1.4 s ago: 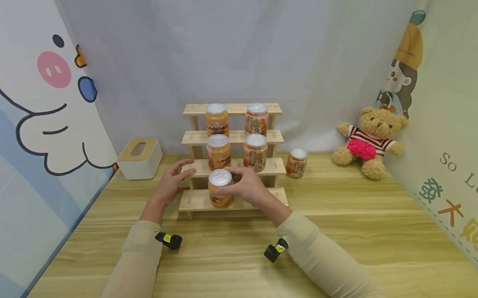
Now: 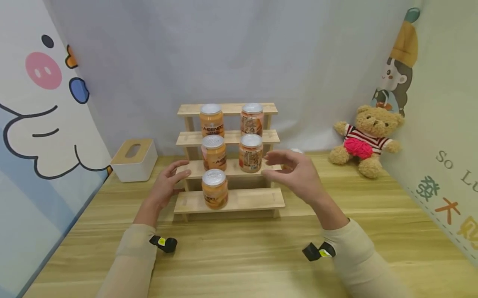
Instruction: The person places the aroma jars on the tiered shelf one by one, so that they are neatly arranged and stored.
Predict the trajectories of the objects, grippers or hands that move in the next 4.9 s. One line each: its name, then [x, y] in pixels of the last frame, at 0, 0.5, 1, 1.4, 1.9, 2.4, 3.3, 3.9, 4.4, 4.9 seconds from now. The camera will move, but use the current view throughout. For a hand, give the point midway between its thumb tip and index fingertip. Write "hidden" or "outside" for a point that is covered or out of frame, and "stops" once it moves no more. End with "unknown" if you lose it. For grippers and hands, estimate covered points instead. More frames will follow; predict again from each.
peach-orange aroma jar with silver lid: [296, 152] [296, 152] [296, 152] [293, 163] [293, 164] [300, 157] [293, 168] [264, 186] [255, 191] [250, 191]
right hand: [262, 163] [289, 149] [293, 149] [288, 153] [287, 154] [293, 149] [280, 158] [254, 175] [246, 178] [245, 179]

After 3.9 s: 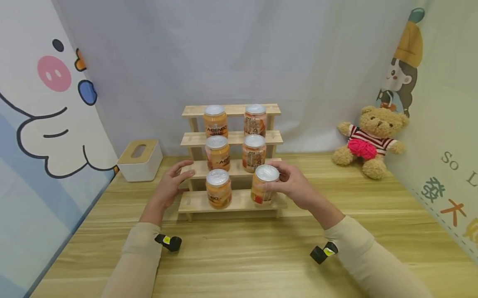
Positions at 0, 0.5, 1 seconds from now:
peach-orange aroma jar with silver lid: [264, 185] [256, 189] [252, 189]
right hand: [257, 175] [249, 178] [248, 179]

